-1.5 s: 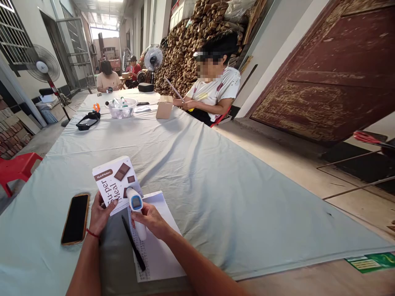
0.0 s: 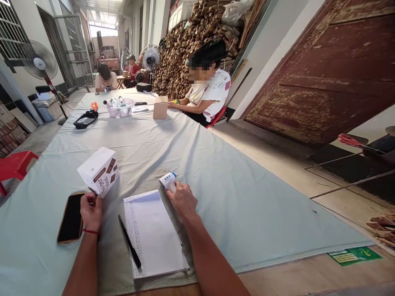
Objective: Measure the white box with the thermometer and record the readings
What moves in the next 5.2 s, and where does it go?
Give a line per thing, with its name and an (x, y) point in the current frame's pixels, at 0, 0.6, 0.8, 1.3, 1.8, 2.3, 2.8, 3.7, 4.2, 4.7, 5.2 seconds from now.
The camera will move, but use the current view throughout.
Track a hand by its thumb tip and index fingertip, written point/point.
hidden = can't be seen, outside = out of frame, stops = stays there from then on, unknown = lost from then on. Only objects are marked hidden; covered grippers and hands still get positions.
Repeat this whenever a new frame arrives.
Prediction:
white and blue infrared thermometer: (170, 184) (175, 194) stops
black pen: (130, 242) (127, 243) (130, 235) (162, 211) (157, 208) (150, 209) (155, 208) (146, 207) stops
left hand: (99, 196)/(94, 197) (102, 197)/(101, 197) (102, 196)/(101, 197) (114, 202)/(114, 202) (124, 206)/(127, 198) (124, 205)/(125, 203) (118, 205)/(119, 200) (121, 205)/(122, 203) stops
right hand: (168, 190)/(172, 185) (118, 246)/(119, 232) (126, 232)/(116, 224) (149, 193)/(144, 192) (143, 196)/(140, 192) (137, 200)/(134, 198) (138, 204)/(135, 203) (132, 206)/(133, 208) stops

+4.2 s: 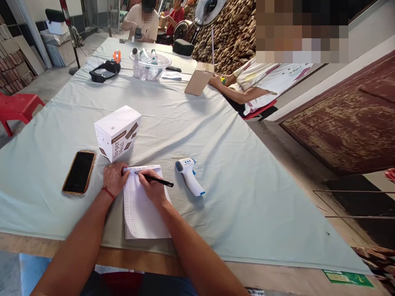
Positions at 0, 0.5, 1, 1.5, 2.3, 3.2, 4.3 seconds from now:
white Super Meal box: (118, 133) (118, 133) (118, 133) (118, 133) (118, 133) (117, 132) (124, 140)
white and blue infrared thermometer: (189, 176) (189, 176) (189, 176) (189, 176) (189, 176) (189, 176) (163, 160)
black pen: (156, 179) (156, 179) (156, 179) (156, 179) (157, 180) (148, 185) (159, 194)
left hand: (127, 172)/(127, 170) (127, 171)/(127, 170) (126, 171)/(127, 169) (127, 171)/(127, 169) (127, 171)/(127, 169) (113, 160)/(107, 160) (105, 155)/(104, 148)
right hand: (140, 174)/(139, 177) (140, 174)/(140, 177) (140, 174)/(140, 178) (141, 174)/(141, 178) (142, 174)/(142, 178) (147, 175)/(139, 168) (156, 163)/(150, 166)

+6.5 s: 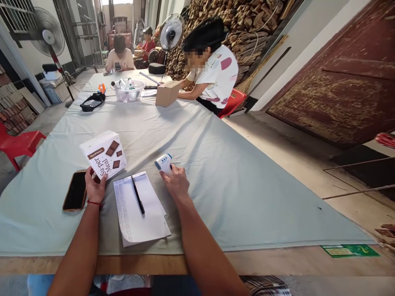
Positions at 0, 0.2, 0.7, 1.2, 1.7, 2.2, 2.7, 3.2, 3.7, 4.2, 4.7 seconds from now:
white Super Meal box: (104, 155) (109, 157) (115, 159) stops
white and blue infrared thermometer: (165, 165) (165, 170) (171, 179) stops
black pen: (138, 195) (138, 195) (131, 198) (121, 194) (127, 191) stops
left hand: (106, 175)/(93, 168) (106, 177)/(98, 173) (124, 187)/(121, 188) (126, 192)/(128, 188) stops
right hand: (160, 172)/(167, 166) (161, 174)/(167, 168) (140, 187)/(135, 179) (138, 190)/(134, 178) (134, 187)/(133, 188) stops

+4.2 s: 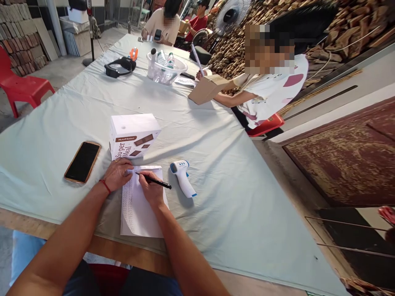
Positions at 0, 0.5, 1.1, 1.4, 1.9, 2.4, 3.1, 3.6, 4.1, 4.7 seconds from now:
white and blue infrared thermometer: (183, 178) (183, 178) (183, 178) (183, 178) (183, 178) (183, 178) (183, 178) (163, 163) (147, 170) (150, 171)
black pen: (154, 181) (155, 181) (156, 181) (156, 181) (158, 181) (158, 181) (147, 185) stops
left hand: (130, 173)/(133, 170) (130, 173)/(134, 170) (130, 173)/(134, 170) (130, 173)/(134, 170) (130, 173)/(134, 170) (130, 173)/(134, 170) (124, 157)/(107, 137) (122, 153)/(111, 144) (121, 150)/(119, 150) (128, 158)/(119, 148)
right hand: (141, 175)/(139, 175) (141, 176)/(139, 175) (142, 175)/(140, 175) (143, 175)/(140, 175) (144, 175)/(141, 175) (144, 174)/(141, 175) (163, 172)/(162, 162) (158, 167)/(155, 170) (144, 174)/(141, 178) (146, 174)/(143, 178)

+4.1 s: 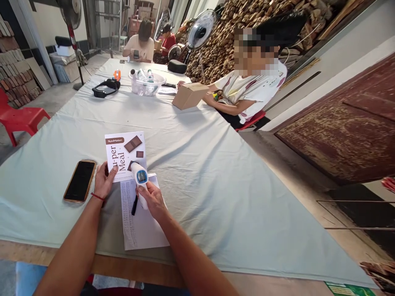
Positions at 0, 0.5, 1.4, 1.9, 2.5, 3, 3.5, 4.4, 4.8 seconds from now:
white Super Meal box: (125, 155) (125, 156) (110, 148) (119, 148) stops
white and blue infrared thermometer: (141, 182) (143, 182) (159, 171) (171, 173) (174, 181) stops
black pen: (135, 202) (135, 202) (135, 202) (135, 202) (144, 199) (148, 193) (145, 193) (148, 191) (149, 191)
left hand: (116, 166)/(115, 165) (123, 173)/(114, 164) (115, 168)/(97, 158) (113, 169)/(102, 159) (129, 186)/(131, 182) stops
right hand: (139, 186)/(138, 190) (141, 185)/(140, 190) (155, 176)/(155, 175) (164, 179)/(167, 172) (146, 187)/(141, 187) (138, 187)/(138, 189) stops

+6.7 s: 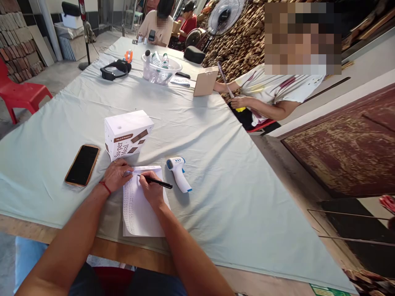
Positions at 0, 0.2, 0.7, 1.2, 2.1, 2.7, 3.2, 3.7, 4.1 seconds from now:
white Super Meal box: (127, 136) (127, 136) (125, 135) (130, 141) (132, 141) (132, 143) (127, 140) (125, 136) (123, 132)
white and blue infrared thermometer: (178, 174) (178, 174) (178, 174) (168, 162) (149, 168) (148, 169) (151, 167) (165, 162) (167, 166)
left hand: (130, 174)/(132, 172) (130, 171)/(132, 170) (122, 158)/(103, 139) (121, 153)/(115, 148) (126, 158)/(121, 152) (127, 159)/(119, 150) (123, 157)/(113, 147) unknown
right hand: (141, 176)/(141, 179) (147, 174)/(144, 174) (157, 176)/(150, 165) (163, 169)/(161, 168) (148, 172)/(143, 180) (147, 174)/(141, 177) (147, 175)/(147, 168) (157, 168)/(164, 164) (163, 171)/(170, 167)

